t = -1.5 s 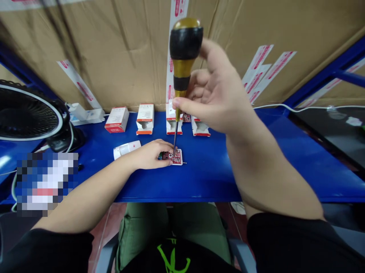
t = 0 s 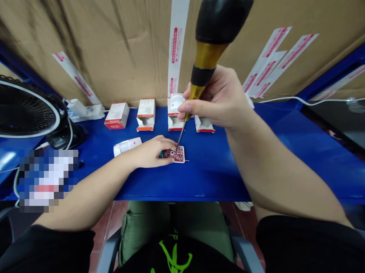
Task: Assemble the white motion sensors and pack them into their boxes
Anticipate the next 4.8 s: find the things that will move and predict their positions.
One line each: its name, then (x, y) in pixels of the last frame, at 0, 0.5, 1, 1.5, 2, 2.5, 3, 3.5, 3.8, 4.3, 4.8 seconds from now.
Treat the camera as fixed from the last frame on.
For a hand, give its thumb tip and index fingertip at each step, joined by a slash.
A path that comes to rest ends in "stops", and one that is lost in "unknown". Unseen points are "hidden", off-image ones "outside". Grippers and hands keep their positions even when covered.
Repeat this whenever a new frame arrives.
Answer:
black and yellow screwdriver: (200, 80) (192, 78) (190, 80) (195, 82) (199, 85) (193, 81) (229, 65) (203, 137) (204, 138) (204, 141) (199, 141)
white motion sensor front cover: (127, 146) (127, 146) (127, 146) (127, 146) (127, 146) (127, 146) (127, 146) (129, 147) (130, 148) (146, 143) (159, 136)
left hand: (174, 160)/(178, 157) (174, 160)/(177, 155) (174, 160)/(177, 157) (174, 160)/(177, 157) (174, 160)/(177, 155) (174, 160)/(176, 156) (173, 159)/(178, 150) (158, 142)/(161, 131) (135, 156)/(141, 138) (139, 151)/(151, 139) (157, 148)/(173, 128)
right hand: (170, 111)/(184, 95) (188, 85)/(166, 84) (177, 94)/(172, 85) (169, 111)/(195, 84) (190, 97)/(180, 97) (165, 102)/(182, 90) (201, 83)/(208, 87) (194, 138)/(197, 140) (198, 140)/(201, 142) (200, 144)/(198, 141) (198, 140)/(197, 132)

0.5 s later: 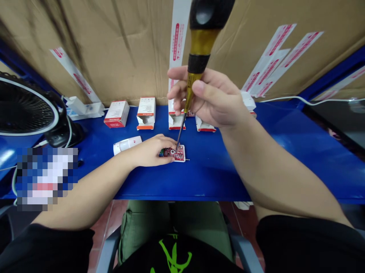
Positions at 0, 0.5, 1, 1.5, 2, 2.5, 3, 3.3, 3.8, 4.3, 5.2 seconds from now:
black and yellow screwdriver: (196, 74) (193, 77) (198, 79) (203, 82) (196, 78) (233, 61) (204, 136) (205, 137) (205, 140) (200, 140) (218, 144)
white motion sensor front cover: (127, 144) (127, 144) (127, 144) (127, 144) (127, 144) (127, 144) (129, 145) (130, 146) (146, 142) (160, 135) (178, 142)
left hand: (174, 159)/(177, 155) (175, 159)/(177, 156) (174, 159)/(177, 156) (174, 159)/(177, 154) (174, 159)/(176, 155) (174, 159)/(179, 149) (158, 141)/(161, 130) (135, 155)/(141, 136) (139, 150)/(151, 138) (157, 147)/(174, 127) (171, 150)/(177, 135)
right hand: (191, 82)/(168, 81) (179, 91)/(174, 82) (171, 108)/(197, 81) (193, 94)/(182, 94) (166, 100)/(184, 87) (204, 80)/(211, 84) (195, 137)/(197, 139) (199, 139)/(201, 141) (200, 143)/(199, 140) (198, 140)/(197, 131) (190, 137)/(186, 139)

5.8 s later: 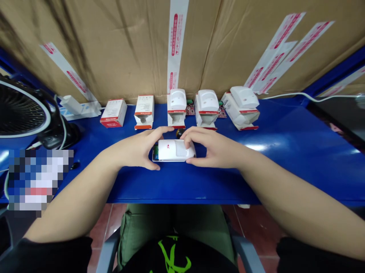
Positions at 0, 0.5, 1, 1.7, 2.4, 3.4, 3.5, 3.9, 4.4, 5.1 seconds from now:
white motion sensor front cover: (176, 149) (169, 152) (169, 153) (161, 165) (154, 166) (162, 146) (163, 148) (164, 147) (167, 147) (169, 149)
left hand: (158, 168)/(172, 129) (158, 161)/(173, 134) (160, 161)/(168, 149) (163, 166)/(160, 157) (156, 173)/(152, 155) (163, 157)/(168, 140) (169, 160)/(169, 139) (171, 158)/(170, 139) (172, 156)/(172, 138) (178, 159)/(177, 145)
right hand: (188, 159)/(188, 152) (179, 161)/(177, 155) (177, 160)/(167, 150) (176, 156)/(162, 160) (171, 141)/(169, 142) (176, 151)/(179, 147) (175, 151)/(179, 148) (172, 151)/(173, 150) (172, 152)/(179, 144) (175, 148)/(180, 143)

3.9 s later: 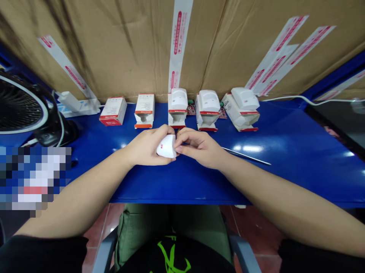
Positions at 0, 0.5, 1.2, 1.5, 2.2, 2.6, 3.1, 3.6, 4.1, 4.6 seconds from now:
left hand: (171, 158)/(171, 139) (172, 156)/(173, 138) (179, 159)/(177, 145) (176, 156)/(173, 138) (173, 149)/(175, 137) (174, 151)/(176, 140) (176, 153)/(178, 137) (174, 152)/(175, 134) (174, 147)/(177, 134) (175, 150)/(176, 131)
right hand: (173, 151)/(174, 150) (173, 152)/(180, 144) (176, 148)/(181, 143) (173, 149)/(178, 144) (177, 143)/(178, 148) (176, 144)/(185, 152) (171, 140)/(178, 143) (171, 141)/(178, 142) (176, 137)/(179, 145) (177, 129)/(183, 142)

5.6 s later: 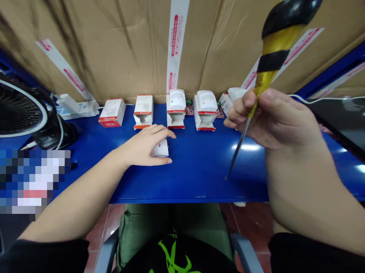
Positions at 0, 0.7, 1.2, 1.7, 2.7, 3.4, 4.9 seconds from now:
black and yellow screwdriver: (260, 89) (237, 113) (241, 149) (236, 163) (229, 160) (227, 160) (222, 153)
left hand: (170, 160)/(174, 141) (170, 140)/(168, 147) (173, 161)/(177, 134) (164, 161)/(172, 150) (167, 162)/(170, 157) (167, 162)/(169, 157) (165, 160)/(168, 154)
right hand: (248, 88)/(248, 109) (264, 109)/(295, 75) (261, 153)/(248, 151) (246, 164)/(240, 164) (236, 163)/(231, 163) (230, 161)/(227, 160) (223, 153)/(220, 157)

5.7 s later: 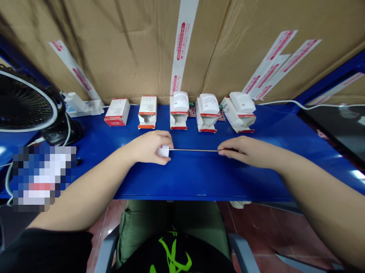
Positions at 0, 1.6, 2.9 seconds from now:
white motion sensor front cover: (163, 151) (162, 144) (153, 147)
left hand: (167, 159)/(171, 153) (172, 156)/(173, 144) (84, 171)/(83, 166)
right hand: (216, 152)/(222, 159) (221, 151)/(218, 155) (229, 152)/(228, 144)

